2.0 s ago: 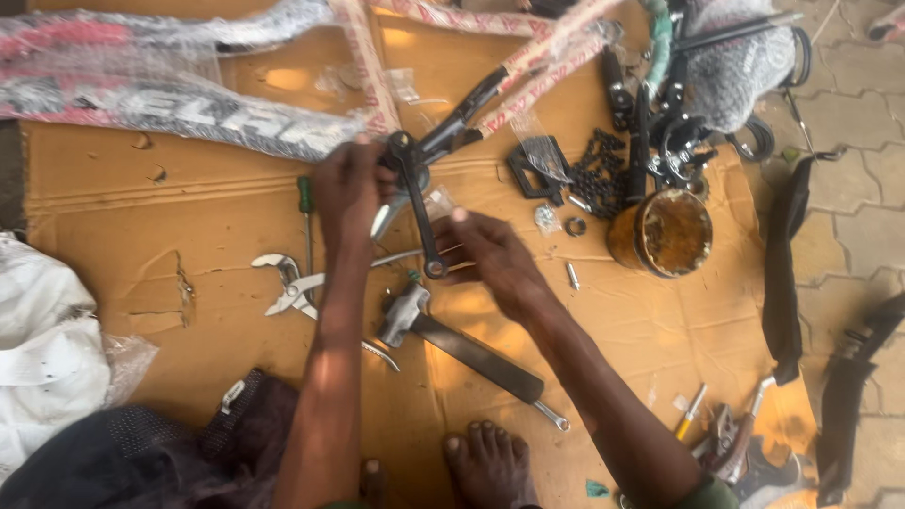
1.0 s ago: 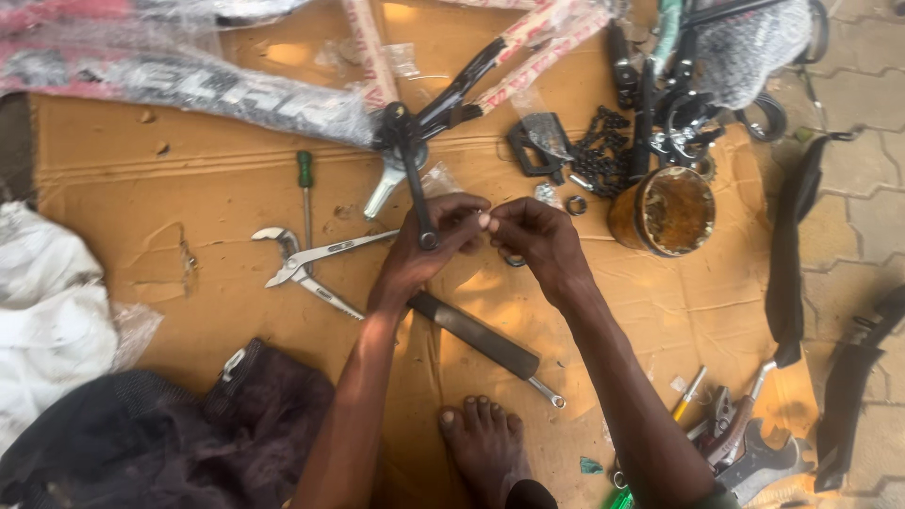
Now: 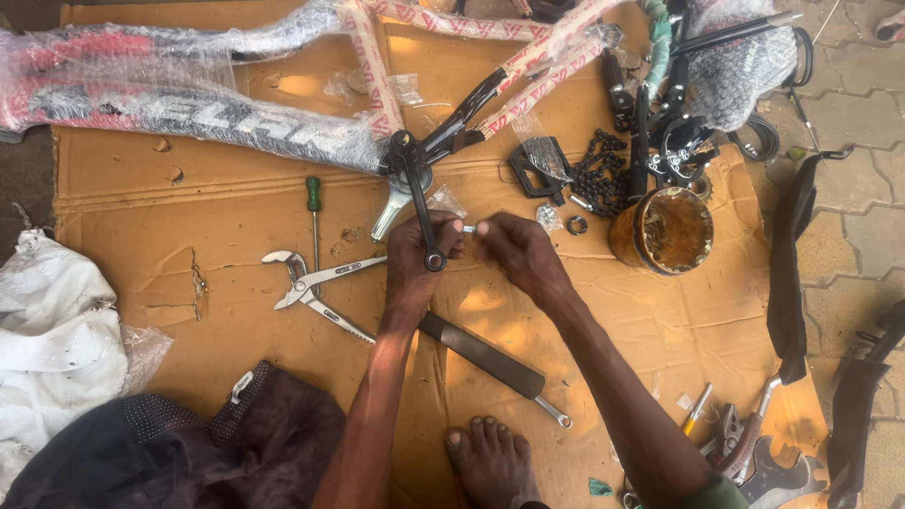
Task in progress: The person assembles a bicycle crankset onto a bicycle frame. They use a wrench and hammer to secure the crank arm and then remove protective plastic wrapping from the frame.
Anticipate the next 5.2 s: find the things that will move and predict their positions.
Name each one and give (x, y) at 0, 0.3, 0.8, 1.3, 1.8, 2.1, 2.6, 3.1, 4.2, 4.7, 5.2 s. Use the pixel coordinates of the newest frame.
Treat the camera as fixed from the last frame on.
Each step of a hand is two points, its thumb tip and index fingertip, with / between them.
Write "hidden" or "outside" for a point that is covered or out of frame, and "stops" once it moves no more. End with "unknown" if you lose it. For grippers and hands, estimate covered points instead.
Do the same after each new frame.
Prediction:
black crank arm: (419, 201) (419, 201) (419, 201) (419, 201) (419, 201) (419, 201) (424, 203) (421, 210) (361, 192) (420, 203) (416, 206)
silver cotter pin: (470, 229) (472, 228) (466, 229) (459, 235) (459, 224) (459, 217) (454, 189) (430, 151) (460, 157) (451, 154) (439, 151)
left hand: (459, 222)/(460, 222) (457, 221)/(460, 221) (449, 217)/(449, 235) (446, 210)/(441, 248) (415, 210)/(423, 238) (441, 215)/(459, 234) (379, 165)/(410, 175) (404, 156)/(425, 178) (358, 147)/(379, 160) (408, 155)/(426, 171) (404, 157)/(423, 174)
right hand: (482, 231)/(482, 229) (481, 230)/(477, 224) (475, 238)/(474, 231) (464, 245)/(464, 233) (462, 264)/(458, 248) (458, 234)/(456, 224) (468, 194)/(465, 188) (444, 146)/(439, 145) (475, 152)/(472, 154) (466, 149)/(462, 150) (457, 149)/(452, 148)

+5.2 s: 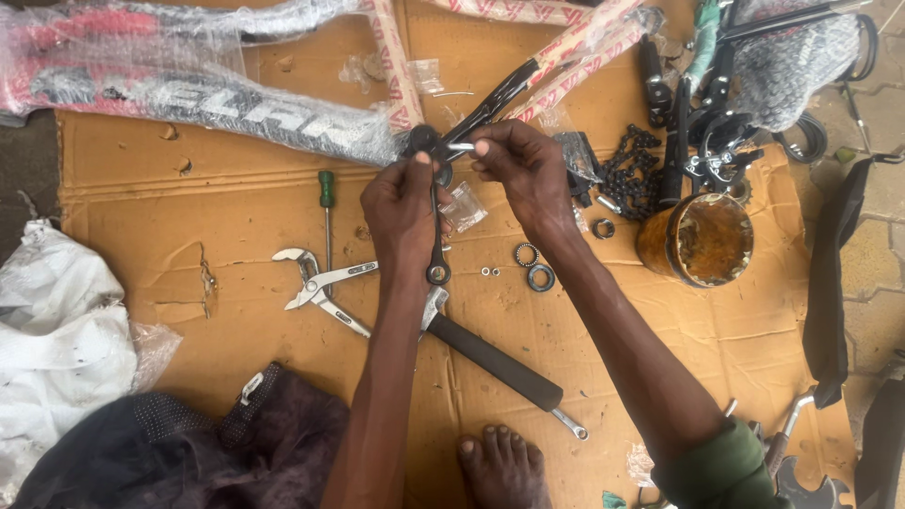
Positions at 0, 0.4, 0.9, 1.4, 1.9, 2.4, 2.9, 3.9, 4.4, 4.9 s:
black crank arm: (434, 206) (432, 206) (432, 208) (434, 208) (429, 207) (431, 207) (431, 203) (426, 178) (422, 172) (392, 183)
silver cotter pin: (461, 147) (450, 145) (447, 146) (443, 149) (444, 146) (442, 144) hidden hidden hidden hidden
black-handled hammer: (478, 352) (478, 352) (478, 352) (478, 352) (478, 352) (478, 352) (471, 349) (745, 233) (493, 241) (462, 363)
left hand: (423, 152)/(442, 170) (423, 153)/(441, 171) (423, 153)/(442, 170) (426, 153)/(443, 173) (424, 154)/(443, 172) (426, 156)/(447, 170) (423, 170)/(445, 184) (427, 180)/(437, 193) (432, 182)/(443, 190) (392, 192)/(402, 168)
right hand: (479, 144)/(474, 142) (467, 139)/(462, 137) (459, 141)/(454, 140) (447, 149)/(443, 145) (457, 147)/(451, 144) (457, 170)/(461, 163) (451, 353)/(461, 323) (769, 206)/(740, 218) (487, 209)/(486, 223) (438, 359)/(452, 356)

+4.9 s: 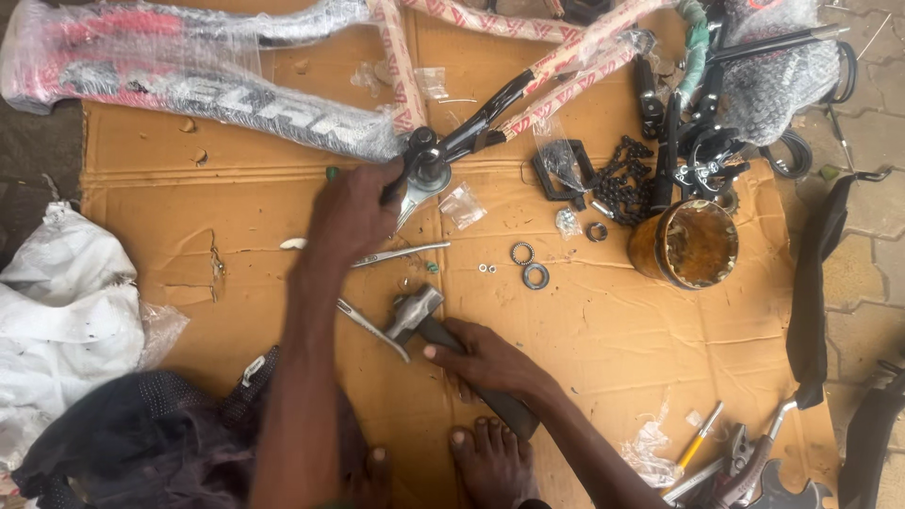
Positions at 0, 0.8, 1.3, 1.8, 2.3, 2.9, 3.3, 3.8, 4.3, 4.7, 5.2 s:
black crank arm: (396, 181) (381, 139) (406, 94) (406, 90) (405, 86) (408, 85) (408, 84) (407, 85) (408, 88) (407, 81) (404, 80)
small steel nut: (482, 267) hidden hidden (441, 133) (438, 136) (438, 132) (438, 130) (438, 129) hidden hidden hidden
silver ring wrench: (524, 410) (524, 410) (524, 410) (524, 410) (524, 410) (524, 410) (524, 410) (524, 410) (524, 410) (524, 410) (568, 408)
left hand: (396, 190)/(406, 168) (332, 81)/(339, 86) (401, 38)/(388, 50) (402, 79)/(406, 76) (404, 74)/(407, 94) (404, 72)/(407, 95) (404, 72)/(407, 101) (406, 70)/(408, 104) (406, 68)/(408, 105) (430, 84)/(424, 92) (430, 85)/(422, 95)
right hand: (433, 354)/(448, 352) (483, 277)/(484, 276) (482, 281)/(480, 273) (450, 140)/(447, 122) (443, 144)/(438, 124) (443, 140)/(438, 127) (437, 122)/(447, 144) (439, 117)/(445, 141) (435, 104)/(447, 130) (536, 375)/(528, 357) (587, 420)/(577, 397)

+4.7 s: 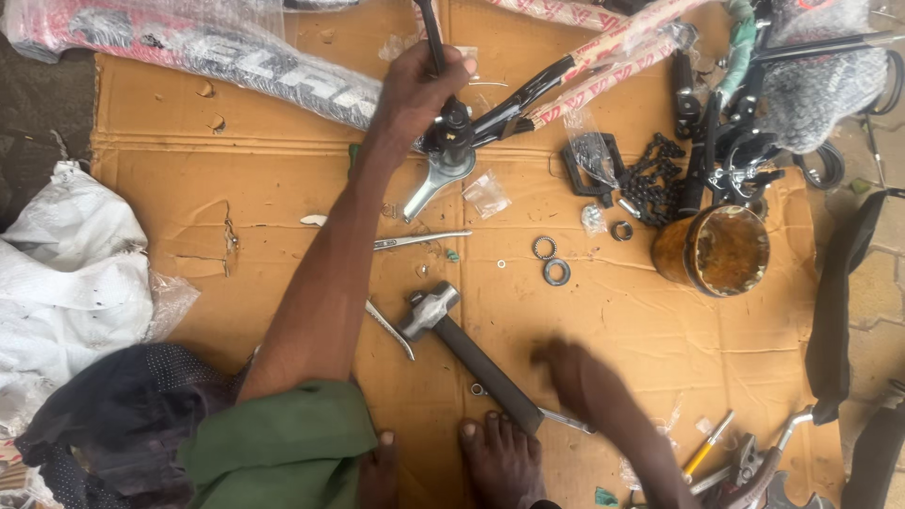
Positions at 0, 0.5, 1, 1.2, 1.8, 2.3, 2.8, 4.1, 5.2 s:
silver ring wrench: (542, 411) (583, 405) (494, 163) (491, 155) (489, 156) (506, 157) (515, 85) (485, 78) (515, 221)
right hand: (545, 371)/(537, 352) (592, 420)/(583, 396) (499, 203)/(496, 158) (497, 200)/(495, 151) (487, 195)/(496, 142) (555, 165)/(541, 188) outside/(574, 41) outside (478, 172)/(484, 179)

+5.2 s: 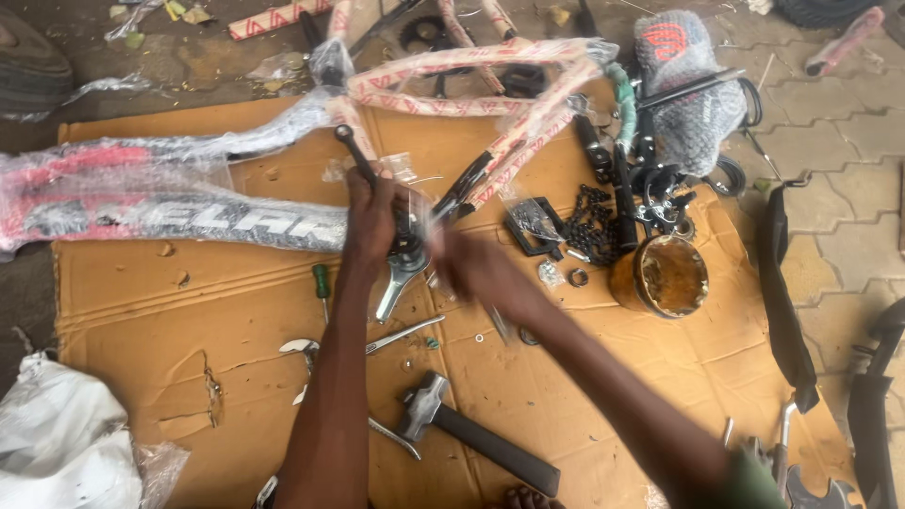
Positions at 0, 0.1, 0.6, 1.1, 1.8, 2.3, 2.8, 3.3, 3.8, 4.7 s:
black crank arm: (371, 175) (366, 178) (325, 230) (486, 213) stops
silver ring wrench: (481, 297) (493, 320) (556, 433) stops
plastic-wrapped bicycle frame: (314, 228) (314, 228) (314, 228) (314, 228) (324, 229) (408, 228) (442, 265) (435, 266) (462, 313) (369, 245)
handlebar assembly with green wrap: (624, 147) (624, 147) (625, 141) (658, 141) (705, 141) stops
left hand: (388, 172)/(381, 168) (384, 176)/(360, 156) (334, 221)/(274, 238) (176, 282)/(147, 291) (227, 202)/(191, 202) (282, 247)/(297, 239) (283, 330)/(292, 324) (47, 408)/(52, 430) (60, 444)/(20, 482) outside
right hand: (436, 260)/(443, 263) (473, 361)/(468, 367) (620, 137)/(632, 126) (625, 156)/(644, 120) (528, 150)/(507, 171) (570, 102)/(556, 122) (580, 114)/(584, 113) (584, 103)/(581, 115) (635, 127)/(638, 156) (439, 0)/(434, 36)

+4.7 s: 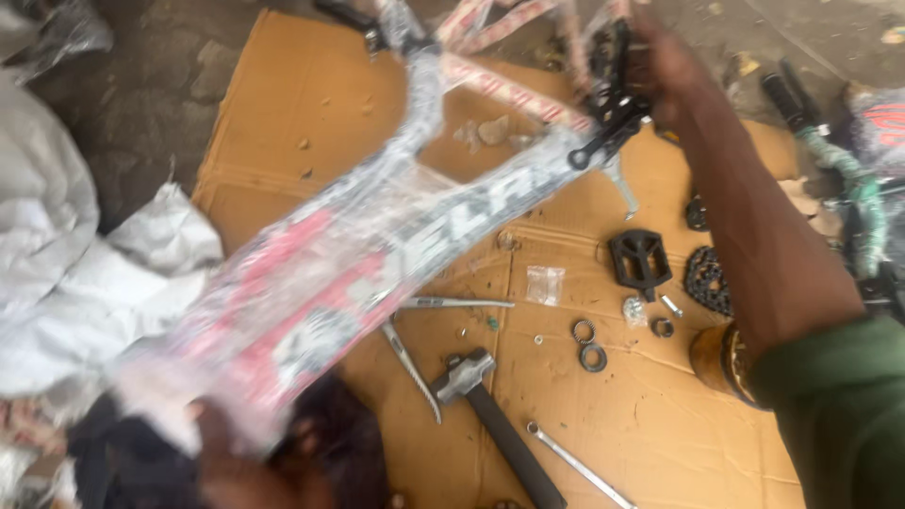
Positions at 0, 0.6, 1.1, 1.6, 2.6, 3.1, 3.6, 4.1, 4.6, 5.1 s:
black-handled hammer: (498, 426) (498, 426) (498, 426) (504, 428) outside outside stops
plastic-wrapped bicycle frame: (495, 198) (545, 147) (529, 177) (533, 187) (570, 174) (553, 185) (548, 187) (511, 213) (501, 216) (524, 213)
silver slip-joint pliers: (397, 322) (391, 326) (415, 338) (493, 386) outside stops
left hand: (203, 401)/(234, 381) (191, 388)/(280, 342) (250, 372)/(288, 339) (302, 370)/(347, 331) (414, 344)/(454, 338) (407, 370)/(384, 341) (422, 395)/(426, 351) (444, 400)/(436, 369) (401, 289)/(386, 286) (428, 371)/(422, 346)
right hand: (638, 4)/(615, 39) (431, 288)/(417, 273) (458, 295)/(454, 285) (512, 419)/(542, 380) (575, 425)/(577, 405) (445, 363)/(447, 337) (463, 404)/(467, 371) (472, 340)/(478, 344) (461, 386)/(482, 363) (455, 375)/(461, 356)

